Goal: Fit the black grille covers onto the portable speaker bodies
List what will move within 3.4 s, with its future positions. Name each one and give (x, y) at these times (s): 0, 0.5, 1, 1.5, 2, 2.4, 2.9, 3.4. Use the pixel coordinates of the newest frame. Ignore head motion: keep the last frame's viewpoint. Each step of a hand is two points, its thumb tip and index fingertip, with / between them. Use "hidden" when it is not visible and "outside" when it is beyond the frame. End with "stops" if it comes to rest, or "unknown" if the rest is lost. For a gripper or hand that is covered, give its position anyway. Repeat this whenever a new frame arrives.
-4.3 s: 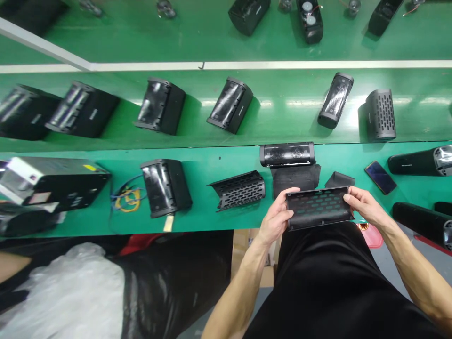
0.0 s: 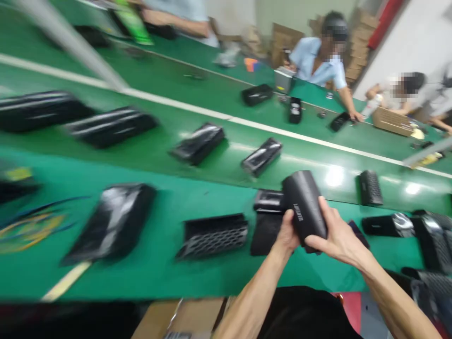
black perforated grille cover: (309, 207) (277, 214) (303, 203) (315, 193) (317, 199) (321, 200) (332, 209) (335, 212)
black portable speaker body: (302, 212) (273, 215) (296, 207) (309, 197) (311, 205) (315, 206) (330, 221) (332, 221)
left hand: (292, 210)/(307, 208) (259, 214)/(274, 204) (281, 202)/(290, 204) (293, 197)/(308, 195) (297, 200)/(309, 190) (302, 199)/(309, 190) (291, 225)/(301, 176) (301, 226)/(302, 182)
right hand: (307, 242)/(316, 201) (369, 190)/(371, 199) (343, 204)/(345, 191) (307, 230)/(335, 206) (315, 236)/(337, 217) (319, 236)/(342, 214) (348, 256)/(359, 215) (349, 253)/(363, 212)

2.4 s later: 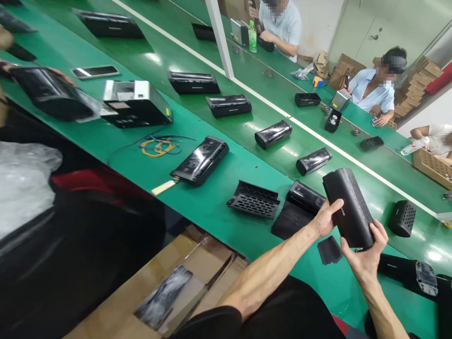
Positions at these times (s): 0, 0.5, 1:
black perforated grille cover: (355, 207) (366, 216) (366, 220)
black portable speaker body: (347, 210) (361, 225) (362, 227)
left hand: (340, 199)/(343, 195) (332, 211)/(349, 178) (338, 217)/(345, 185)
right hand: (343, 237)/(372, 226) (369, 263)/(387, 234) (370, 261)/(390, 235)

